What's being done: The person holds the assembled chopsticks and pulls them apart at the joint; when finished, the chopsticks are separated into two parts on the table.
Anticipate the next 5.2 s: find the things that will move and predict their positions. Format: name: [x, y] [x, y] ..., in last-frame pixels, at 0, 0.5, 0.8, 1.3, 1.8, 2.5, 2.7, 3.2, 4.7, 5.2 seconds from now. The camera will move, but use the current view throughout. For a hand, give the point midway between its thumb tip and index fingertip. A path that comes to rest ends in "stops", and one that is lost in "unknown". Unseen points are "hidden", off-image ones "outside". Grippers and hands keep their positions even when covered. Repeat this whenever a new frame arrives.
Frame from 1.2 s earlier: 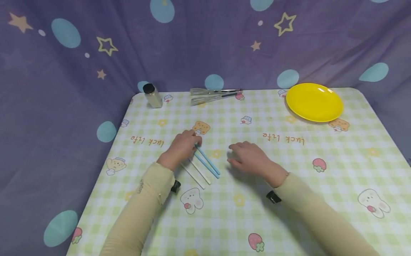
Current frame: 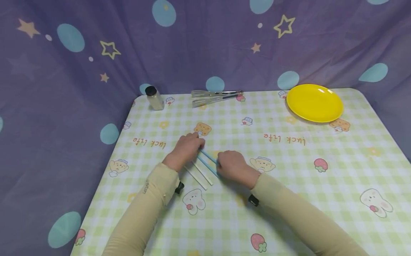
blue chopstick handle half: [213, 159] [224, 151] [234, 147] [243, 148] [246, 149] [257, 142] [261, 141] [271, 156] [269, 165] [277, 165]
blue chopstick tip half: [205, 152] [211, 149] [222, 146] [239, 148] [242, 148] [239, 141] [242, 137] [245, 129] [250, 133] [249, 133]
left hand: [196, 148] [201, 148] [214, 147] [235, 148] [239, 149] [234, 142] [231, 137] [237, 130] [236, 132] [225, 141]
right hand: [217, 165] [227, 152] [235, 148] [240, 149] [242, 150] [252, 143] [258, 142] [268, 155] [262, 164] [249, 163]

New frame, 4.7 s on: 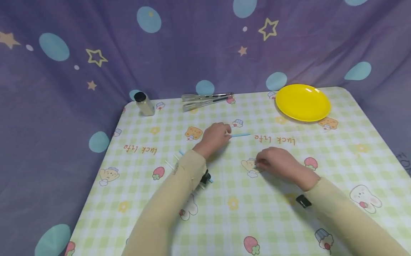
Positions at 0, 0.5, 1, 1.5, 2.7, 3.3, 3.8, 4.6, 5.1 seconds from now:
blue chopstick handle half: [210, 180] [210, 180] [210, 180] [210, 180] [213, 164] [230, 153] [235, 152] [238, 149] [251, 142]
blue chopstick tip half: [181, 153] [185, 156] [188, 160] [191, 163] [199, 160] [217, 153] [230, 151] [235, 149] [227, 140]
left hand: [226, 135] [216, 143] [201, 152] [187, 158] [189, 158] [208, 153] [226, 153] [232, 150] [221, 140]
right hand: [252, 165] [239, 165] [222, 166] [206, 174] [218, 165] [233, 154] [229, 153] [235, 150] [249, 142]

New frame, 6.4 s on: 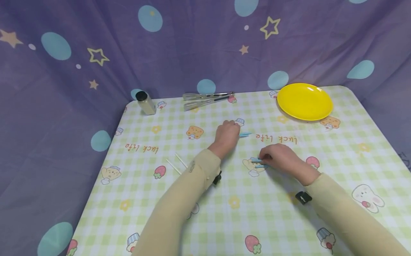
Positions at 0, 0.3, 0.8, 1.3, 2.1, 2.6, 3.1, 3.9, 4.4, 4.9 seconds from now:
blue chopstick handle half: [256, 161] [257, 161] [260, 163] [259, 165] [265, 166] [271, 167] stops
white chopstick handle half: [199, 182] [199, 182] [199, 182] [199, 182] [199, 182] [199, 182] [199, 182] [202, 175] [204, 174] [215, 165]
white chopstick tip half: [181, 160] [181, 160] [181, 160] [181, 160] [181, 160] [181, 160] [181, 160] [191, 166] [194, 167] [201, 163]
left hand: [232, 134] [233, 133] [233, 133] [233, 133] [223, 142] [205, 155] [182, 164] [181, 162] [184, 162] [189, 160]
right hand: [256, 162] [257, 162] [259, 163] [259, 163] [246, 162] [228, 167] [209, 178] [202, 183] [207, 179] [215, 165]

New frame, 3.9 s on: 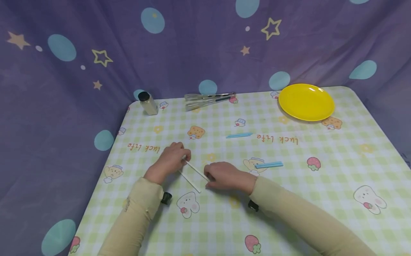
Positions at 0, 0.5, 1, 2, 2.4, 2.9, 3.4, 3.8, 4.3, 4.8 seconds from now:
white chopstick handle half: [202, 174] [204, 173] [214, 163] [242, 155] [245, 156] [246, 156] [258, 147] [260, 155] stops
white chopstick tip half: [190, 164] [193, 165] [200, 160] [234, 156] [241, 157] [242, 156] [234, 146] [234, 139] [240, 137] [241, 137]
left hand: [182, 162] [185, 161] [190, 160] [230, 156] [239, 158] [239, 156] [224, 148] [225, 141] [231, 137] [231, 137]
right hand: [203, 183] [208, 178] [216, 165] [240, 157] [240, 158] [241, 157] [256, 148] [260, 154] stops

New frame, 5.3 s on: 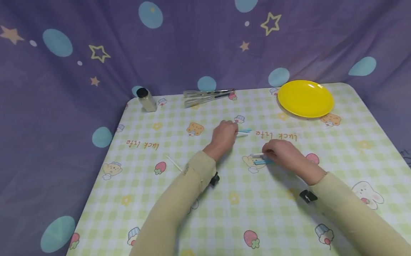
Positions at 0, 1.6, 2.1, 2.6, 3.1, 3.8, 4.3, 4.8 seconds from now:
white chopstick handle half: [257, 154] [259, 159] [259, 159] [262, 158] [267, 158] stops
white chopstick handle half: [195, 185] [195, 185] [195, 185] [195, 185] [195, 185] [193, 178] [203, 173] [209, 169]
white chopstick tip half: [174, 163] [174, 163] [174, 163] [174, 163] [174, 163] [183, 164] [191, 166] [196, 163]
left hand: [230, 132] [233, 130] [231, 131] [215, 144] [181, 155] [174, 163] [176, 163] [181, 160]
right hand: [259, 154] [259, 158] [257, 155] [242, 158] [222, 172] [202, 180] [203, 180] [211, 173]

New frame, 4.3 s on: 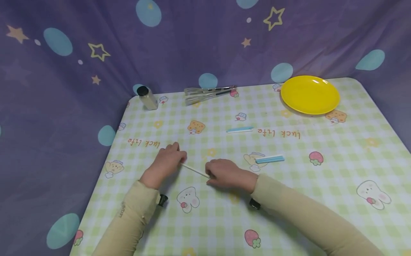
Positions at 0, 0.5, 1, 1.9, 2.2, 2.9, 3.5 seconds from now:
white chopstick handle half: [202, 174] [208, 169] [230, 155] [245, 156] [248, 154] [258, 147] [255, 153]
white chopstick tip half: [188, 167] [193, 165] [212, 154] [238, 157] [242, 155] [235, 146] [239, 133]
left hand: [177, 162] [182, 159] [202, 154] [240, 156] [242, 155] [235, 146] [232, 133]
right hand: [204, 179] [212, 172] [235, 157] [243, 156] [244, 154] [255, 148] [258, 151]

